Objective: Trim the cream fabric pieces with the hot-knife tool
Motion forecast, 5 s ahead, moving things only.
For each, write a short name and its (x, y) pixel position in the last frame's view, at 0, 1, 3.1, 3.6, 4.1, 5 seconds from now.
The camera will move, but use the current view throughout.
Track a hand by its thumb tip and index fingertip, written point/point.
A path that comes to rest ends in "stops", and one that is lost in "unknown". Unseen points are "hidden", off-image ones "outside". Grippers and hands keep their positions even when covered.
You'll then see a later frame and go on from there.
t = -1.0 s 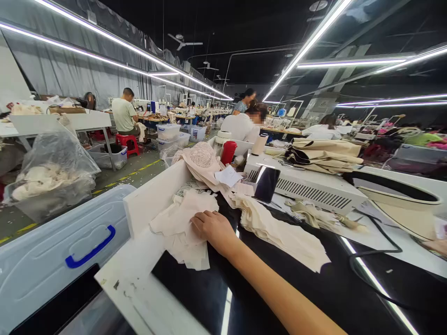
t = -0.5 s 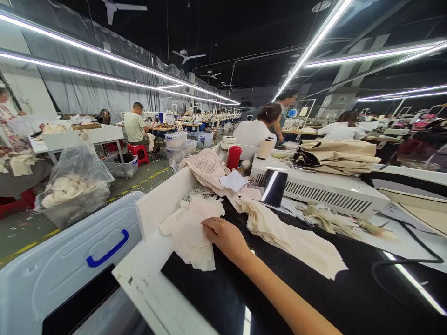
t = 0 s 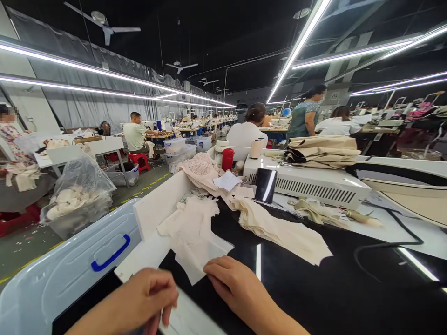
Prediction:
cream fabric piece: (200, 252) (226, 299) (267, 281) outside outside outside
left hand: (181, 297)/(173, 313) (249, 276)/(222, 270) (216, 273)/(224, 281) outside outside outside
right hand: (212, 272)/(201, 278) (258, 294)/(244, 280) unknown

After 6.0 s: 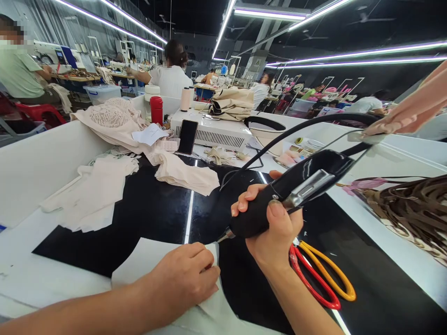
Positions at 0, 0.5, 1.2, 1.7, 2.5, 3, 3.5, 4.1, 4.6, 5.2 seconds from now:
cream fabric piece: (168, 270) (165, 270) (161, 271) (160, 271) (161, 270) (161, 270) (160, 269) (160, 269) (155, 252) (149, 248)
black corded hot-knife tool: (290, 195) (291, 197) (293, 194) (288, 195) (281, 195) (279, 196) (271, 196) (270, 199) hidden hidden
left hand: (214, 270)/(204, 284) (215, 273)/(204, 283) (212, 275)/(210, 270) (207, 273)/(206, 277) (210, 272)/(208, 275) (210, 274)/(206, 271) (210, 272)/(201, 274) (207, 271)/(202, 273) (184, 247)/(190, 234) (212, 311)/(211, 282)
right hand: (266, 194)/(266, 179) (262, 199)/(263, 183) (263, 198)/(263, 184) (257, 203)/(262, 181) (248, 202)/(258, 181) (246, 199)/(257, 182) (241, 200)/(252, 181) (238, 200)/(249, 182) (289, 227)/(290, 198) (294, 257)/(291, 213)

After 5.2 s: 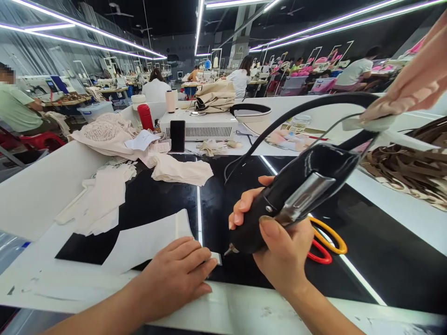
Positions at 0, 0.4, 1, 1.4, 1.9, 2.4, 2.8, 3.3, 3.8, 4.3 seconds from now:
black corded hot-knife tool: (293, 197) (288, 198) (289, 204) (287, 205) (285, 203) (286, 199) (284, 198) (287, 200) (287, 198) (288, 195)
left hand: (217, 284)/(216, 261) (210, 274)/(209, 253) (210, 250)/(208, 259) (206, 247)/(200, 262) (207, 246)/(204, 259) (207, 246)/(205, 259) (207, 248)/(207, 258) (204, 246)/(208, 255) (201, 247)/(205, 256) (203, 250)/(207, 258)
right hand: (257, 213)/(261, 182) (253, 213)/(257, 184) (253, 221)/(256, 190) (252, 222)/(253, 191) (249, 217)/(253, 203) (248, 208)/(256, 188) (247, 209)/(254, 187) (248, 212)/(256, 188) (248, 212)/(257, 185) (248, 209)/(255, 189)

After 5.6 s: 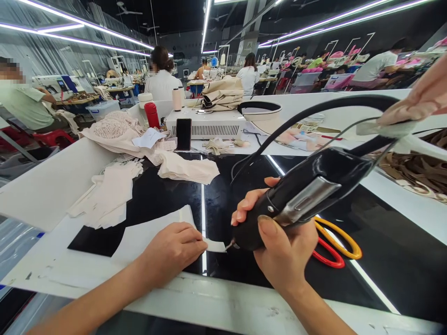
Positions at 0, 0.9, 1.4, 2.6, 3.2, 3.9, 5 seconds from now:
cream fabric piece: (154, 234) (157, 235) (157, 235) (157, 234) (187, 230) (187, 250) (183, 253)
black corded hot-knife tool: (300, 197) (265, 184) (277, 186) (290, 196) (286, 180) (255, 181) (248, 176)
left hand: (206, 245)/(207, 250) (207, 243)/(207, 250) (206, 244)/(206, 251) (205, 242)/(206, 250) (184, 235)/(191, 238) (202, 242)/(210, 222) (194, 244)/(204, 230)
right hand: (254, 210)/(267, 185) (227, 194)/(241, 174) (241, 194)/(255, 174) (249, 206)/(260, 181) (252, 184)/(261, 171) (227, 185)/(236, 181) (219, 183)/(229, 180)

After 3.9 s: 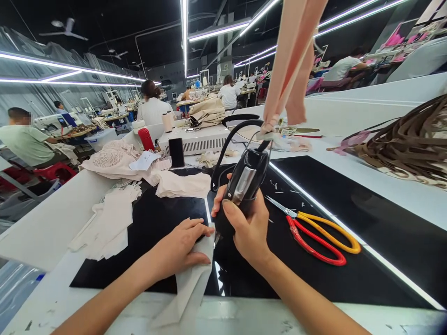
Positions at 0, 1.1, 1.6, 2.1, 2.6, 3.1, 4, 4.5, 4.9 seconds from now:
cream fabric piece: (193, 272) (190, 276) (190, 277) (190, 278) (187, 278) stops
black corded hot-knife tool: (241, 191) (234, 187) (231, 188) (237, 191) (234, 194) (228, 195) (231, 194) stops
left hand: (208, 260)/(213, 237) (201, 264)/(209, 246) (202, 264)/(208, 246) (202, 265)/(208, 247) (198, 265)/(205, 245) (194, 265)/(202, 252) (197, 264)/(199, 254) (197, 265)/(195, 258) (201, 266)/(197, 258)
right hand: (217, 197)/(225, 192) (210, 197)/(219, 192) (209, 195)/(218, 193) (211, 203)/(218, 196) (209, 203)/(215, 198) (204, 203)/(211, 197) (205, 203)/(214, 197) stops

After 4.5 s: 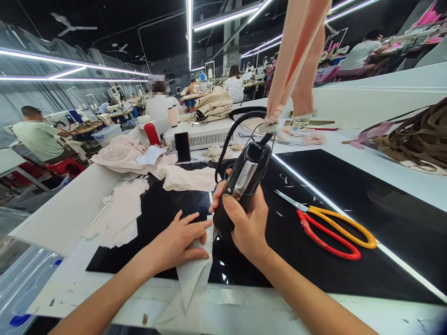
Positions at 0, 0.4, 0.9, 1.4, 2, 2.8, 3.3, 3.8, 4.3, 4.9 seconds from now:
cream fabric piece: (193, 269) (194, 270) (194, 270) (196, 271) (196, 273) (194, 276) (193, 281) (192, 286) (187, 275) (201, 256)
black corded hot-knife tool: (243, 185) (241, 187) (241, 186) (243, 183) (243, 186) (238, 193) (248, 186) (248, 183) (255, 183) (271, 193)
left hand: (204, 257)/(201, 249) (207, 258)/(203, 250) (206, 258)/(205, 251) (209, 260)/(211, 251) (207, 260)/(208, 249) (206, 259)/(208, 249) (201, 256)/(205, 253) (184, 259)/(198, 262) (181, 246)/(190, 253) (186, 247)/(200, 252)
right hand: (217, 193)/(224, 188) (216, 194)/(223, 188) (215, 194)/(222, 188) (217, 191)/(227, 176) (217, 195)/(227, 179) (211, 204)/(221, 196) (217, 197)/(228, 184) (220, 193)/(231, 176) (227, 193)/(235, 176) (242, 209)/(244, 187)

